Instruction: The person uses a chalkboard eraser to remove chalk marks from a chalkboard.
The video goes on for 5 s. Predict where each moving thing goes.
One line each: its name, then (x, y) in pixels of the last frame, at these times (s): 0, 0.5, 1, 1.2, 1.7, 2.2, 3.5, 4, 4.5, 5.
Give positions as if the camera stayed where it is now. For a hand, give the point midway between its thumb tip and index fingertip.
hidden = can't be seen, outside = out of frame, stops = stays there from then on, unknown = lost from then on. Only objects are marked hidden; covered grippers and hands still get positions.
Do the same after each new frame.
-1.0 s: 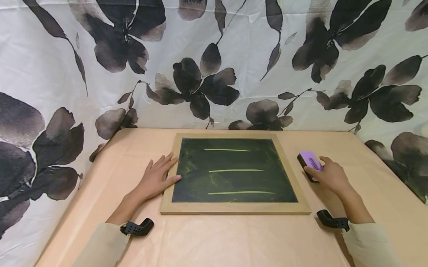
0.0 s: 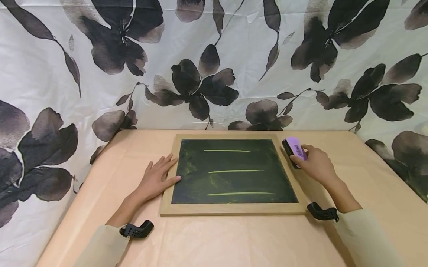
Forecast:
purple and black chalkboard eraser: (295, 151) (269, 145) (263, 146) (261, 146) (254, 146) (234, 147) (203, 148) (220, 151) (251, 149) (256, 148)
right hand: (302, 153) (277, 145) (270, 145) (268, 148) (260, 149) (242, 151) (209, 150) (226, 150) (257, 149) (264, 151)

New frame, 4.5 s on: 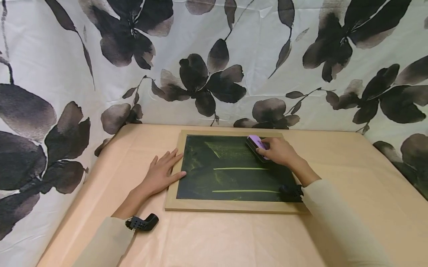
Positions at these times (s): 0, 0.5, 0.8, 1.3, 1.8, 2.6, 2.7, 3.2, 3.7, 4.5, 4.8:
purple and black chalkboard eraser: (257, 146) (263, 145) (257, 144) (237, 144) (218, 143) (210, 149) (210, 150) (223, 151) (266, 154) (269, 158) (267, 159)
right hand: (263, 147) (271, 148) (265, 147) (244, 146) (224, 143) (216, 151) (216, 152) (229, 153) (272, 154) (273, 159) (272, 160)

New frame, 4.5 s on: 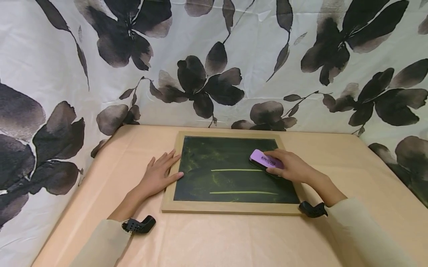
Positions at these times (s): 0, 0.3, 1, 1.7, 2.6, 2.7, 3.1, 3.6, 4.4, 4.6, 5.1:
purple and black chalkboard eraser: (266, 161) (265, 162) (251, 162) (222, 164) (212, 166) (213, 167) (230, 166) (260, 162) (258, 164) (248, 164) (220, 163)
right hand: (270, 163) (269, 163) (255, 163) (226, 165) (216, 168) (218, 168) (235, 167) (265, 163) (264, 165) (254, 164) (226, 164)

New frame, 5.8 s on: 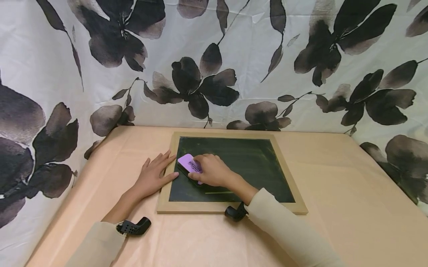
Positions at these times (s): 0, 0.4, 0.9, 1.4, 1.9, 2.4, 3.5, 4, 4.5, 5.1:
purple and black chalkboard eraser: (191, 167) (190, 171) (212, 168) (246, 166) (261, 174) (271, 179) (260, 181) (238, 182) (217, 185) (198, 189)
right hand: (196, 167) (194, 173) (217, 170) (250, 166) (267, 171) (276, 176) (265, 180) (243, 183) (222, 186) (202, 189)

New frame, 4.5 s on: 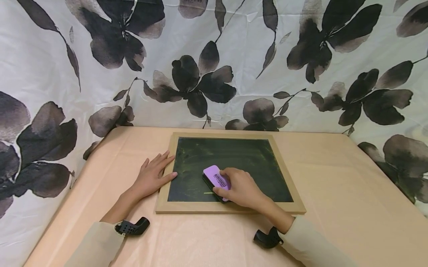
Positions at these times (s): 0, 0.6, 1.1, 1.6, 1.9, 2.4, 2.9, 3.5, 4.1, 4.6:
purple and black chalkboard eraser: (217, 181) (198, 184) (202, 188) (228, 183) (241, 180) (258, 181) (268, 182) (257, 180) (237, 175) (219, 175)
right hand: (221, 182) (202, 184) (206, 188) (231, 183) (245, 180) (263, 180) (273, 181) (263, 180) (241, 174) (223, 175)

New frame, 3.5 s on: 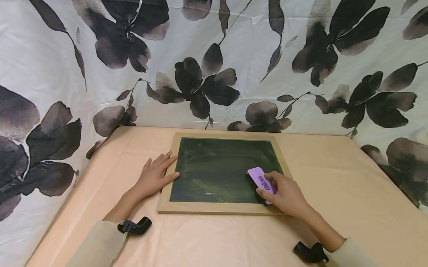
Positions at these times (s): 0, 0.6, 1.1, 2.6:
purple and black chalkboard eraser: (261, 184) (240, 179) (222, 178) (279, 165)
right hand: (266, 184) (244, 178) (226, 179) (287, 162)

